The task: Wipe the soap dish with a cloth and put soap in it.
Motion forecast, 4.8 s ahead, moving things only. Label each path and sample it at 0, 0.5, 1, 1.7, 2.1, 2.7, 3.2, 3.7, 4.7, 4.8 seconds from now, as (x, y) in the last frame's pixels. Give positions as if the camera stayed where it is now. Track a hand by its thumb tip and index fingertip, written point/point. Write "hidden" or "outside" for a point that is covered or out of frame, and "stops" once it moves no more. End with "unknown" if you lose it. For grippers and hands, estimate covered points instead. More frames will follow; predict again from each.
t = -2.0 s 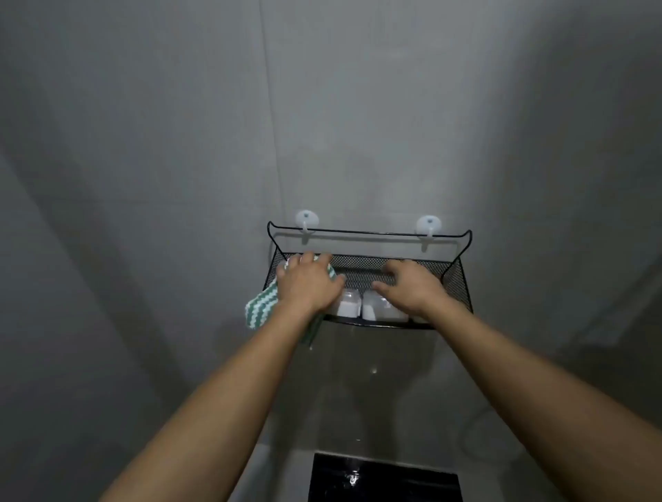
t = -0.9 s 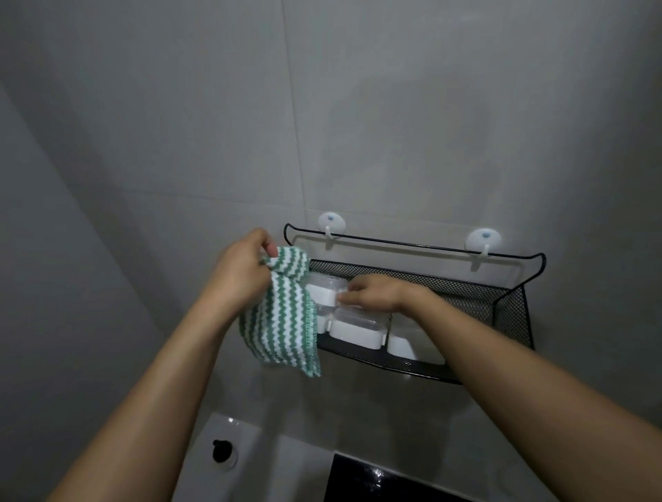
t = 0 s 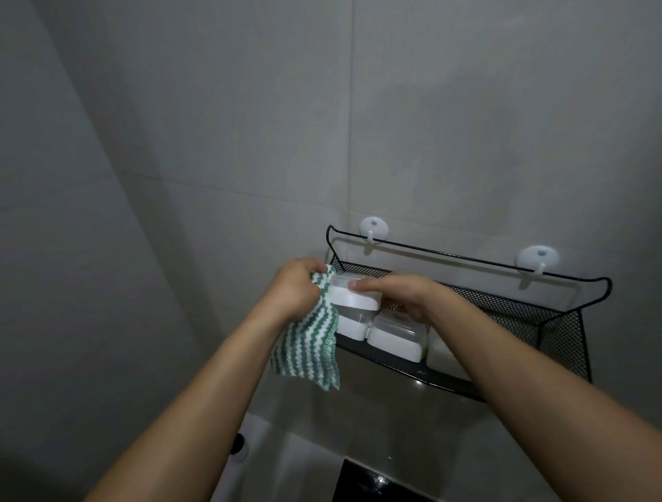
green and white striped cloth: (310, 340) (326, 312) (374, 242) (417, 264) (403, 259) (393, 238) (477, 205) (418, 267) (400, 255) (407, 261)
white soap dish with clear hinged lid: (354, 292) (380, 260) (422, 253) (440, 263) (442, 241) (438, 233) (444, 253) (455, 209) (460, 233) (459, 231)
left hand: (313, 288)/(328, 270) (318, 267)/(351, 239) (365, 185)/(372, 173) (432, 226)/(436, 212) (407, 211)/(415, 191) (401, 192)/(421, 172) (445, 204)/(472, 201) (425, 215)/(429, 195) (412, 223)/(432, 201) (404, 225)/(425, 201)
right hand: (344, 287)/(356, 291) (392, 263)/(387, 229) (429, 273)/(423, 242) (440, 266)/(432, 248) (449, 250)/(446, 233) (450, 248)/(442, 227) (445, 243)/(447, 229) (459, 217)/(473, 211) (482, 219)/(482, 223) (482, 216)/(483, 219)

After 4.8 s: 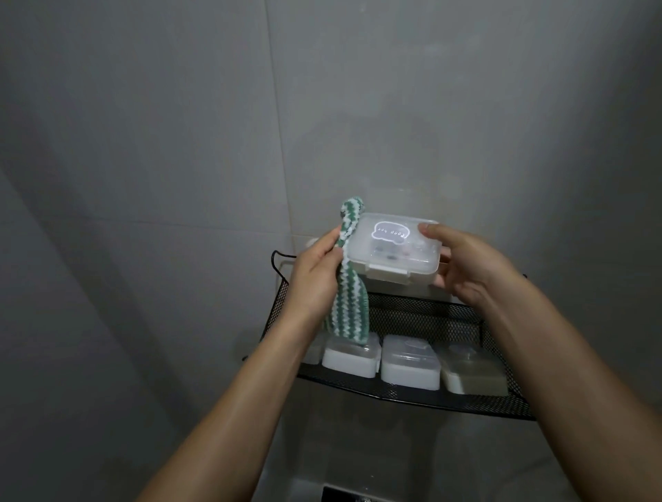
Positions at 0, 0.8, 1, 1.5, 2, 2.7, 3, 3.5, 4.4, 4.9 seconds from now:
green and white striped cloth: (349, 282) (374, 282) (348, 287) (369, 302) (355, 300) (332, 312) (331, 313) (327, 297) (356, 211) (375, 211)
white soap dish with clear hinged lid: (393, 247) (393, 244) (387, 244) (373, 236) (377, 249) (377, 263) (374, 266) (376, 255) (377, 259) (385, 248)
left hand: (342, 247)/(358, 222) (372, 254)/(373, 236) (337, 243)/(330, 230) (351, 271)/(344, 268) (328, 270)/(325, 261) (334, 260)/(335, 263) (330, 254)/(327, 263) (322, 244)/(322, 252) (358, 222)/(359, 203) (381, 234)/(399, 222)
right hand: (413, 231)/(414, 233) (402, 229)/(407, 231) (401, 233)/(408, 234) (390, 232)/(383, 236) (397, 239)/(397, 243) (408, 240)/(397, 241) (365, 279)/(385, 238) (374, 259)/(376, 244) (387, 249)/(374, 242) (403, 235)/(385, 231)

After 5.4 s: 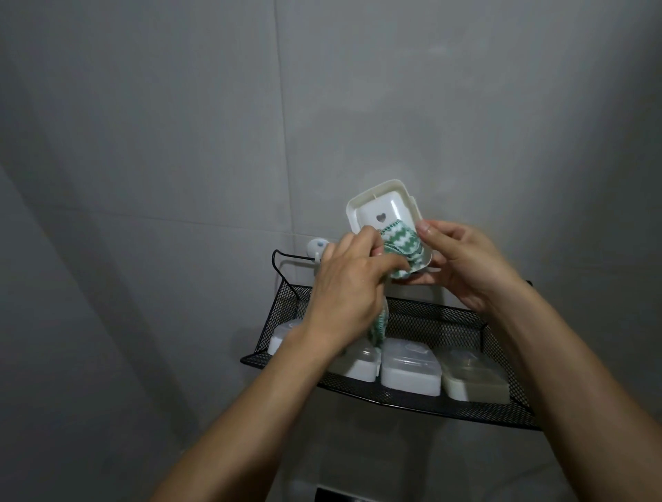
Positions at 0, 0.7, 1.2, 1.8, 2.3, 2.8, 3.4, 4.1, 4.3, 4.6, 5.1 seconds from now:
green and white striped cloth: (399, 250) (396, 255) (366, 242) (366, 247) (393, 214) (370, 219) (389, 311) (339, 352) stops
white soap dish with clear hinged lid: (388, 228) (391, 222) (400, 241) (395, 243) (402, 249) (400, 242) (397, 241) (389, 258) (384, 259) (354, 251) (369, 259)
left hand: (385, 268)/(406, 259) (381, 269)/(402, 261) (346, 241)/(354, 239) (353, 254)/(369, 245) (389, 240)/(393, 223) (353, 250)/(369, 243) (377, 271)/(395, 270) (395, 312)/(385, 217) (396, 295)/(387, 218) (384, 287)/(344, 224) (372, 287)/(342, 237)
right hand: (415, 227)/(400, 232) (410, 237)/(402, 225) (414, 248)/(403, 237) (411, 241)/(410, 223) (406, 230)/(402, 223) (418, 228)/(415, 216) (414, 232)/(416, 222) (393, 232)/(397, 229) (377, 235)/(385, 241) (405, 234)/(394, 239) (405, 266)/(394, 248)

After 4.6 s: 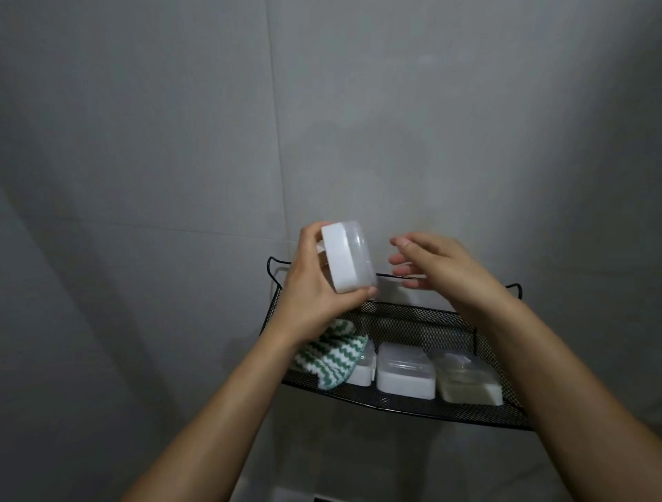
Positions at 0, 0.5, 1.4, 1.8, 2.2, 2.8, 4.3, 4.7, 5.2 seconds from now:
green and white striped cloth: (331, 355) (331, 355) (331, 355) (331, 355) (332, 348) (350, 256) (402, 288) (382, 277) (355, 291)
white soap dish with clear hinged lid: (348, 257) (362, 264) (362, 273) (365, 281) (383, 267) (368, 258) (381, 248) (375, 246) (385, 251)
left hand: (377, 292)/(337, 230) (366, 292)/(335, 244) (306, 221)/(322, 246) (327, 246)/(335, 261) (314, 344)/(302, 335) (361, 285)/(353, 280) (379, 301)/(389, 294) (408, 291)/(399, 284) (350, 296)/(355, 288)
right hand: (396, 240)/(387, 244) (398, 271)/(386, 254) (400, 312)/(389, 255) (398, 280)/(385, 274) (414, 276)/(407, 265) (390, 269)/(377, 263) (413, 259)/(396, 250) (406, 256)/(394, 248) (415, 257)/(405, 254)

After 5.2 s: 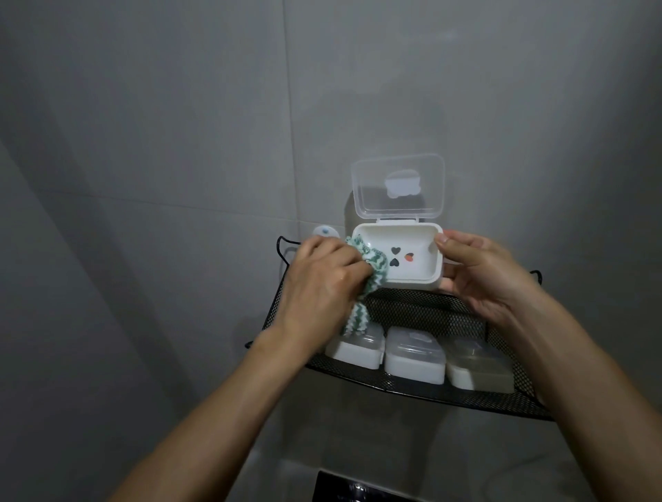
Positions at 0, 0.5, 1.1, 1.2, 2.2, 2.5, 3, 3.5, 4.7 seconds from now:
green and white striped cloth: (367, 271) (414, 275) (349, 288) (347, 289) (363, 318) (329, 336) (324, 331) (324, 331) (332, 289)
white soap dish with clear hinged lid: (398, 233) (379, 229) (396, 232) (391, 235) (381, 240) (404, 260) (387, 278) (375, 240) (383, 243)
left hand: (361, 278)/(366, 270) (416, 287)/(409, 268) (357, 271)/(352, 252) (353, 268)/(340, 253) (395, 284)/(402, 284) (336, 311)/(340, 311) (352, 217)/(350, 206) (319, 252)/(326, 259) (349, 238)/(337, 225)
right hand: (430, 240)/(420, 236) (414, 239)/(404, 238) (430, 243)/(417, 238) (425, 244)/(413, 238) (415, 251)/(400, 247) (434, 251)/(435, 250) (406, 238)/(409, 247) (427, 239)/(425, 245) (412, 257)/(399, 252)

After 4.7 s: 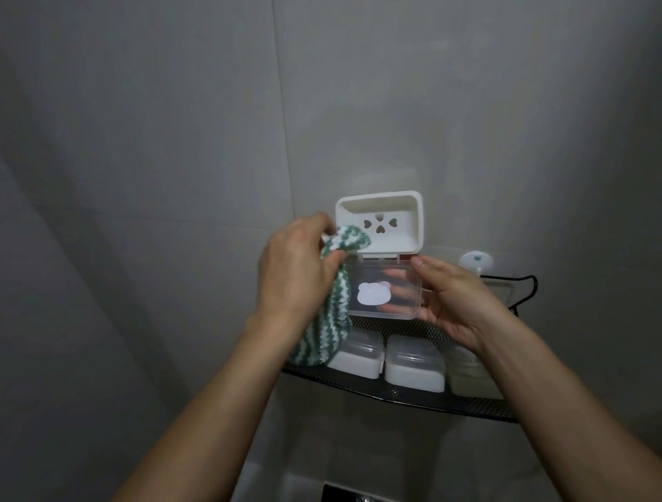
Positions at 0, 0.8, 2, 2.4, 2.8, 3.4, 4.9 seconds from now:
green and white striped cloth: (329, 300) (308, 297) (396, 303) (353, 291) (372, 276) (387, 286) (351, 324)
white soap dish with clear hinged lid: (380, 253) (375, 240) (390, 249) (387, 253) (385, 251) (387, 250) (398, 230)
left hand: (344, 249)/(333, 237) (392, 276)/(408, 255) (391, 304)/(394, 310) (353, 287)/(343, 293) (370, 280)/(373, 275) (377, 288)/(404, 277) (344, 265)/(332, 263)
right hand: (408, 265)/(395, 260) (402, 260)/(382, 260) (416, 263)/(394, 266) (416, 262)/(395, 268) (411, 265)/(392, 269) (417, 264)/(399, 270) (415, 252)/(400, 247)

